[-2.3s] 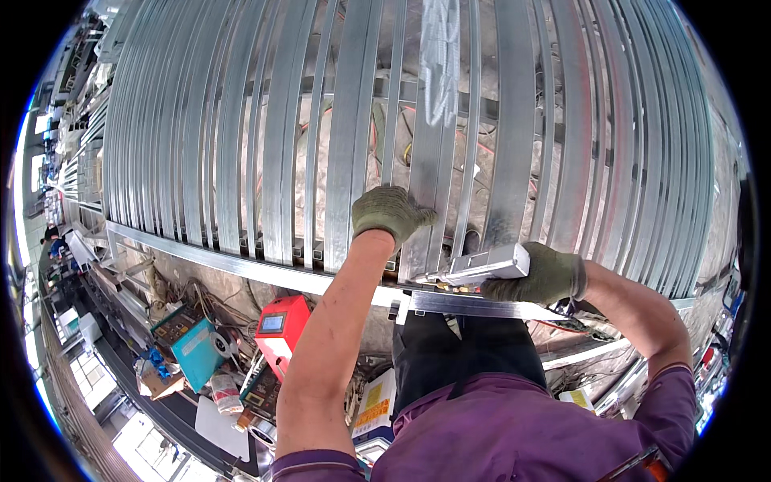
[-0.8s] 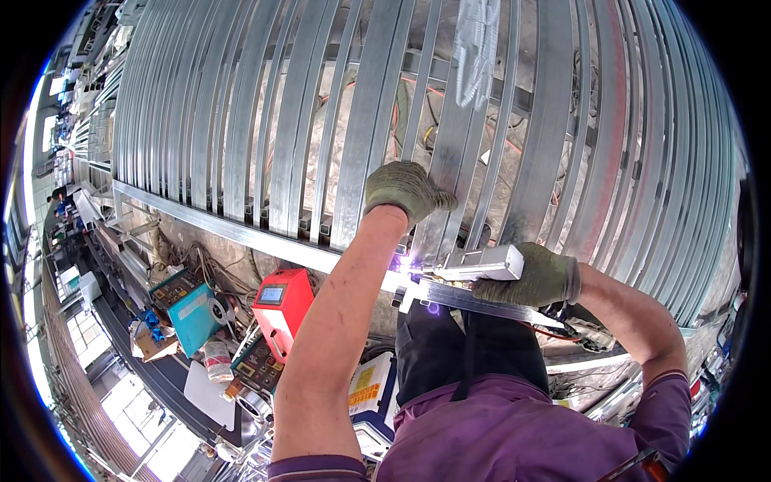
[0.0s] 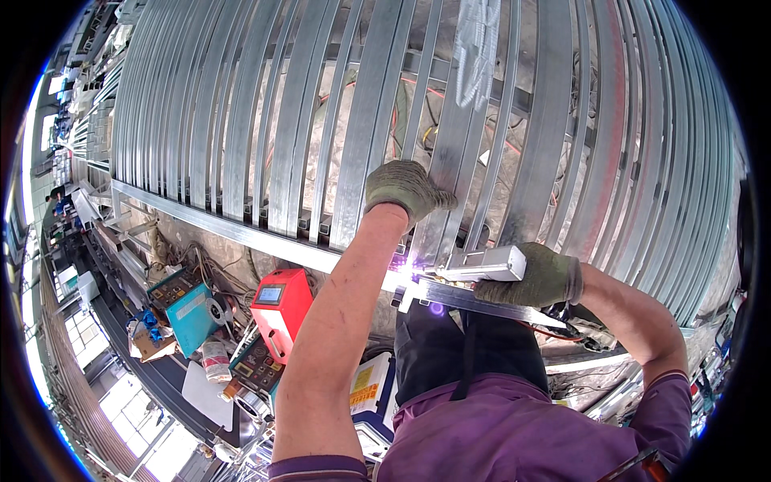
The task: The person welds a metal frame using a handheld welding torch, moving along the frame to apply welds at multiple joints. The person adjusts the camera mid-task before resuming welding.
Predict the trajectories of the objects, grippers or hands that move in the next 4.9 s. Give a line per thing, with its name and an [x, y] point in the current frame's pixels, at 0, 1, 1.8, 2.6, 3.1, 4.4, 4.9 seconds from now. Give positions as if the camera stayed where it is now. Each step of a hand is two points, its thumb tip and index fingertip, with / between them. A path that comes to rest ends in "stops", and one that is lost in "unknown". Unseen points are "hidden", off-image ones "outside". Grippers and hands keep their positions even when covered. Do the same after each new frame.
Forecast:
silver handheld welding torch: [484, 264] [490, 265] [497, 268] [503, 270] [506, 270] [515, 274] [519, 276]
black wrapped torch cable: [581, 329] [585, 328] [587, 327] [590, 329] [591, 330] stops
right hand: [481, 295]/[477, 273] [487, 297]/[479, 270] [494, 301]/[485, 273] [499, 301]/[491, 276] [502, 302]/[495, 278] [512, 304]/[502, 279] [516, 304]/[506, 281]

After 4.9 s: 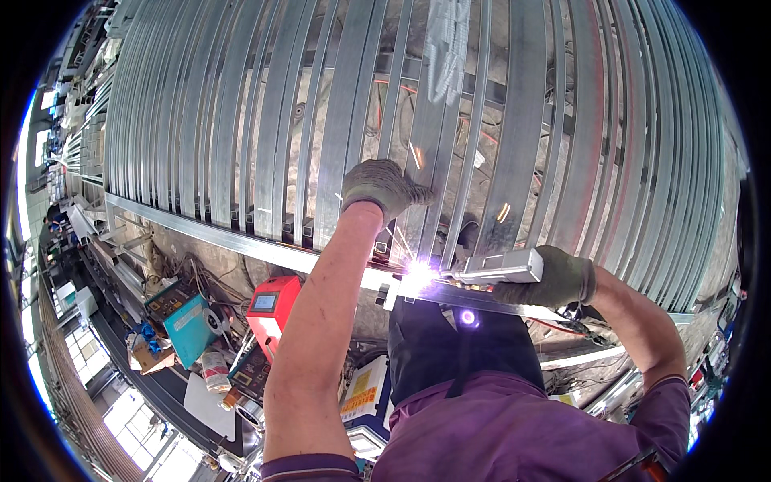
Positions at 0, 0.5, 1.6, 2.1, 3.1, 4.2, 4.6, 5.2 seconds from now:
silver handheld welding torch: [502, 268] [507, 270] [512, 271] [507, 275] [572, 297] [582, 308] [547, 276] [517, 300]
black wrapped torch cable: [587, 321] [588, 322] hidden hidden [545, 378] [452, 399] [433, 369] [433, 363]
left hand: [436, 200]/[391, 190] [433, 198]/[395, 191] [433, 199]/[396, 188] [434, 197]/[394, 188] [432, 196]/[385, 194] [363, 297]/[362, 290] [434, 373]/[437, 357] [433, 382]/[432, 367]
right hand: [500, 296]/[490, 274] [505, 298]/[494, 275] [507, 304]/[498, 278] [504, 305]/[493, 279] [551, 320]/[556, 300] [538, 325]/[529, 306] [502, 292]/[501, 275] [465, 323]/[471, 303]

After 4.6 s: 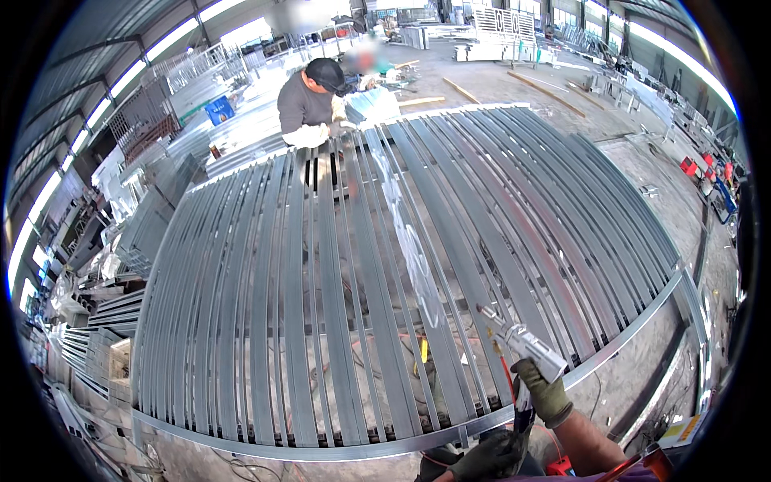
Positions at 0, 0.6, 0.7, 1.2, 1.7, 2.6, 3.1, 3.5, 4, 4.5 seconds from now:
silver handheld welding torch: [532, 348] [528, 367] [532, 369] [545, 371] [563, 341] [463, 385] [463, 397] [455, 398] stops
black wrapped torch cable: [518, 443] [516, 442] [519, 446] [522, 452] [527, 444] [554, 419] [549, 427] [545, 418] [534, 412] [532, 415]
left hand: [523, 456]/[518, 450] [527, 464]/[520, 461] [526, 468]/[521, 463] [528, 471]/[522, 463] [533, 467]/[531, 455] [569, 453]/[594, 435] [562, 474]/[601, 441] [556, 461]/[594, 431] [534, 455]/[584, 419] [532, 461]/[583, 426]
right hand: [518, 368]/[515, 366] [514, 394]/[510, 386] [517, 389]/[513, 390] [531, 384]/[524, 387] [554, 351]/[544, 360] [457, 406]/[464, 403] [456, 417]/[473, 412] [448, 414]/[473, 412] [444, 416]/[475, 412] [441, 419]/[471, 414]

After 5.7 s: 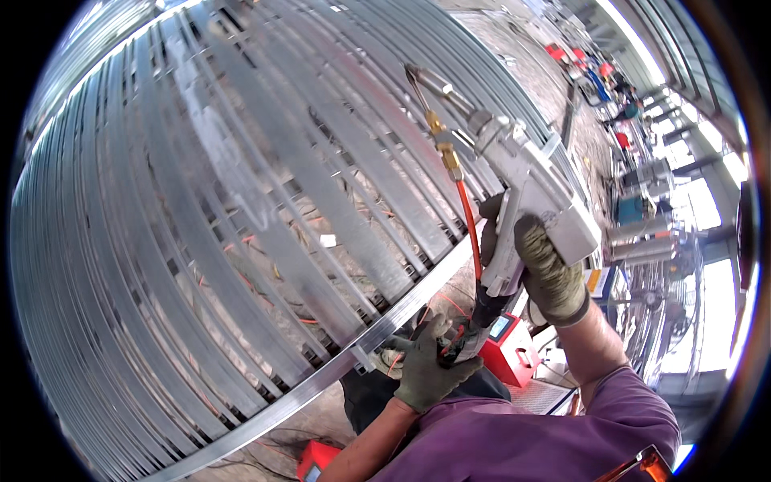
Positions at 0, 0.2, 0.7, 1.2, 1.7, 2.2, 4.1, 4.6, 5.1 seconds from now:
silver handheld welding torch: [535, 187] [561, 205] [638, 195] [662, 210] [639, 178] [620, 131] [591, 79] [550, 86] [553, 108]
black wrapped torch cable: [470, 341] [496, 324] [581, 233] [619, 215] [596, 194] [593, 168] [592, 110] [577, 106] [575, 113]
left hand: [480, 360]/[457, 324] [489, 355]/[480, 330] [548, 263]/[544, 245] [600, 226]/[596, 213] [576, 214]/[568, 207] [581, 197]/[571, 192] [521, 142]/[512, 137] [519, 147]/[510, 139] [525, 131]/[516, 129]
right hand: [515, 229]/[489, 210] [547, 231]/[527, 216] [640, 199]/[618, 190] [666, 215]/[655, 206] [641, 179]/[627, 175] [623, 132]/[607, 134] [594, 84]/[583, 84] [559, 95]/[552, 94] [560, 111]/[552, 114]

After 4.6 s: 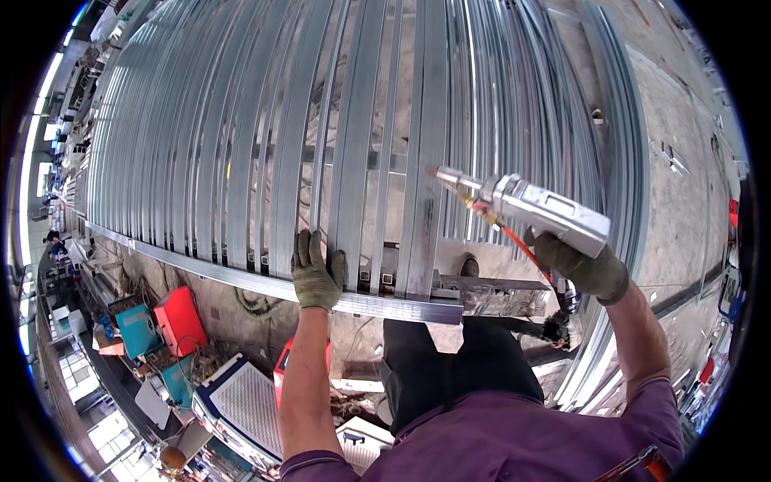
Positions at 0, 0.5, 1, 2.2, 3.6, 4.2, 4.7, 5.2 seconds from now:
silver handheld welding torch: [548, 213] [517, 268] [514, 275] [487, 270] [470, 284] [472, 285] [474, 285] [479, 287]
black wrapped torch cable: [559, 325] [557, 329] [560, 330] [558, 303] [550, 308] [552, 307] stops
left hand: [340, 256]/[315, 232] [354, 245]/[333, 228] [419, 239]/[390, 238] [386, 230]/[362, 212] [333, 255]/[306, 248] stops
right hand: [544, 256]/[533, 238] [521, 287]/[502, 275] [513, 304]/[503, 289] [492, 299]/[480, 282] [474, 312]/[467, 295] [473, 313]/[468, 295] [475, 314]/[467, 295] [482, 315]/[473, 295]

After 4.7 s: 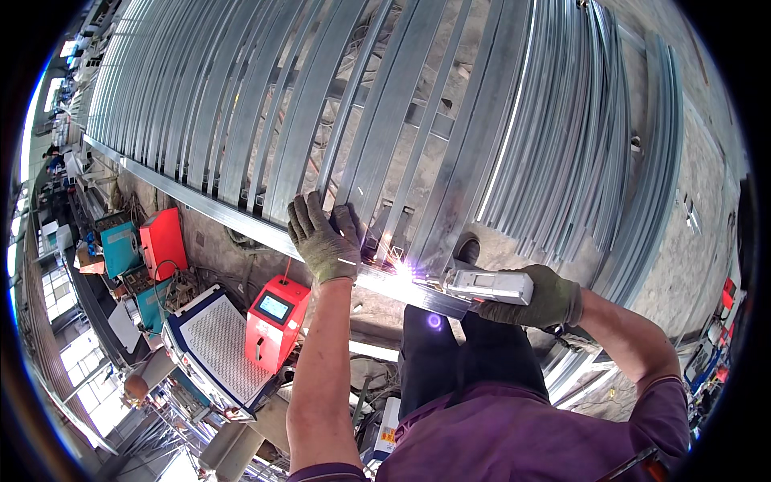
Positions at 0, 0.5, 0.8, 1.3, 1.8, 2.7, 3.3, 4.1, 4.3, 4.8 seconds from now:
silver handheld welding torch: [493, 286] [496, 287] [498, 288] [501, 290] [504, 291] [509, 293] [512, 294] [516, 297] stops
black wrapped torch cable: [566, 335] [569, 335] [569, 336] [572, 336] [573, 337] [577, 339] [579, 340] stops
right hand: [487, 318]/[480, 292] [492, 320]/[486, 293] [494, 321]/[488, 292] [497, 321]/[489, 294] [500, 322]/[493, 295] [506, 325]/[497, 294] [509, 326]/[499, 295] [513, 327]/[503, 294] [514, 328]/[505, 295] [519, 329]/[509, 298]

